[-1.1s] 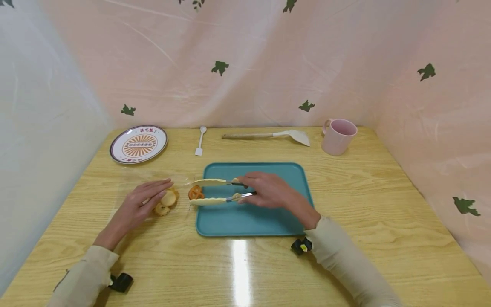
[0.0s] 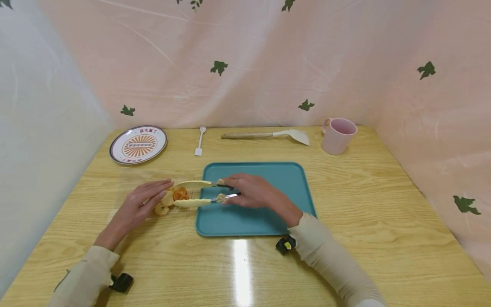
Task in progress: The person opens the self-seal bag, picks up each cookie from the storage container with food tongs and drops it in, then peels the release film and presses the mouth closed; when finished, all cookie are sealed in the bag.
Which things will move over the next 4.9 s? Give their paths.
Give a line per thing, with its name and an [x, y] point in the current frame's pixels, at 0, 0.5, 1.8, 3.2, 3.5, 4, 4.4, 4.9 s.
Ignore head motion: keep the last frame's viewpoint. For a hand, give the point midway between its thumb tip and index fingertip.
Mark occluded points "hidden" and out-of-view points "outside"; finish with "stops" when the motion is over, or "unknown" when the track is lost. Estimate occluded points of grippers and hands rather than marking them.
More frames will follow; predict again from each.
cream-tipped food tongs: [214, 192] [210, 194] [203, 193] [216, 191] [228, 187] [268, 181] [306, 182] [343, 188]
right hand: [223, 193] [219, 194] [211, 196] [223, 193] [235, 191] [273, 187] [310, 185] [342, 195]

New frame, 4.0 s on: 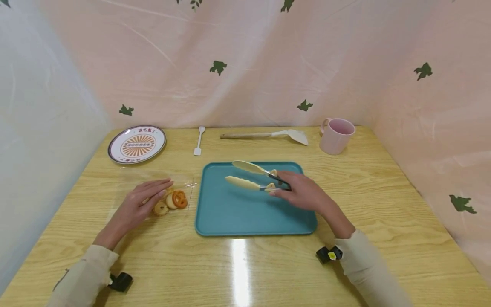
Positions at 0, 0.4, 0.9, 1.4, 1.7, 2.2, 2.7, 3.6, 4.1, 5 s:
cream-tipped food tongs: [267, 181] [305, 181] [341, 188] [355, 202] [356, 204] [354, 204] [354, 205] [355, 210] stops
right hand: [272, 187] [309, 185] [340, 194] [356, 209] [356, 213] [354, 212] [357, 209] [265, 199] [210, 213] [179, 213]

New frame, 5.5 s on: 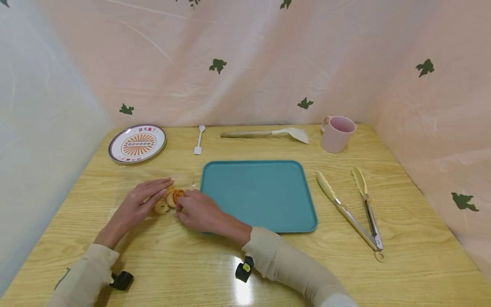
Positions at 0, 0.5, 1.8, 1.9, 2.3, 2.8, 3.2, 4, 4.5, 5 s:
orange-brown pretzel-shaped cookie: [179, 196] [179, 196] [179, 196] [179, 196] [179, 196] [178, 193] [177, 191] [172, 188] [185, 184] [220, 176]
clear self-seal bag with cookies: [163, 196] [163, 196] [161, 196] [161, 196] [162, 196] [161, 196] [161, 195] [164, 192] [177, 182] [214, 172]
left hand: [169, 188] [170, 187] [189, 172] [190, 174] [191, 175] [184, 170] [177, 167] [152, 160] [156, 145] [191, 136]
right hand: [178, 215] [178, 214] [178, 215] [178, 215] [179, 214] [180, 211] [180, 207] [187, 192] [213, 176] [253, 165]

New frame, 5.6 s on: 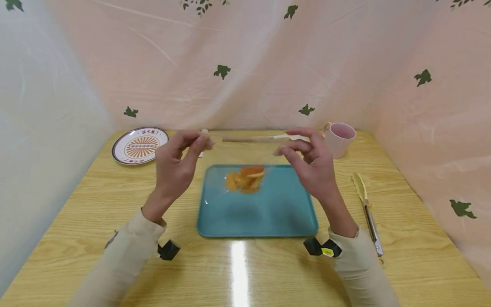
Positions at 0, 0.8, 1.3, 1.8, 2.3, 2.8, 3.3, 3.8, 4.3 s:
orange-brown pretzel-shaped cookie: [252, 171] [264, 173] [262, 178] [250, 183] [249, 191] [248, 197] stops
clear self-seal bag with cookies: [244, 171] [253, 174] [252, 176] [245, 178] [240, 185] [239, 190] stops
left hand: [208, 140] [220, 142] [219, 142] [228, 144] [235, 152] [240, 153] stops
right hand: [286, 143] [294, 145] [289, 144] [287, 142] [253, 153] [240, 149] [239, 149] [237, 152] [243, 151]

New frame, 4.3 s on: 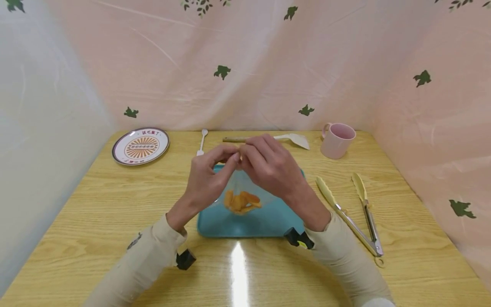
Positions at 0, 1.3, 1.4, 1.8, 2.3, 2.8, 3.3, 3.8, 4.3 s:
orange-brown pretzel-shaped cookie: [250, 198] [249, 200] [249, 197] [247, 193] [247, 193] [244, 190] [242, 188] stops
clear self-seal bag with cookies: [241, 189] [243, 189] [243, 188] [243, 185] [242, 184] [241, 183] [238, 182] stops
thin translucent release film strip: hidden [254, 148] [259, 149] [271, 148] [278, 150] [291, 149] [301, 148] [310, 151] [317, 152]
left hand: [242, 155] [242, 157] [240, 157] [236, 154] [232, 152] [229, 150] [226, 149] [223, 148] [222, 146]
right hand: [243, 151] [257, 143] [263, 140] [287, 135] [301, 136] [318, 136] [332, 138] [346, 141] [356, 144]

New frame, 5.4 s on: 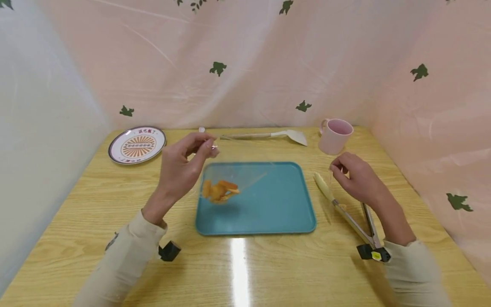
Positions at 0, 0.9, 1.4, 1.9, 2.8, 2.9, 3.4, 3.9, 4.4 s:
orange-brown pretzel-shaped cookie: [228, 185] [228, 185] [228, 187] [235, 187] [251, 187] [256, 185] [264, 182] stops
clear self-seal bag with cookies: [227, 179] [226, 179] [226, 180] [231, 180] [242, 181] [245, 179] [252, 177] stops
thin translucent release film strip: [325, 196] [323, 212] [328, 220] stops
left hand: [215, 143] [215, 145] [215, 146] [223, 145] [212, 143] [213, 142] [213, 137] stops
right hand: [333, 170] [314, 185] [311, 179] [275, 180] [284, 169] [288, 165] [295, 150] [298, 148] [300, 145]

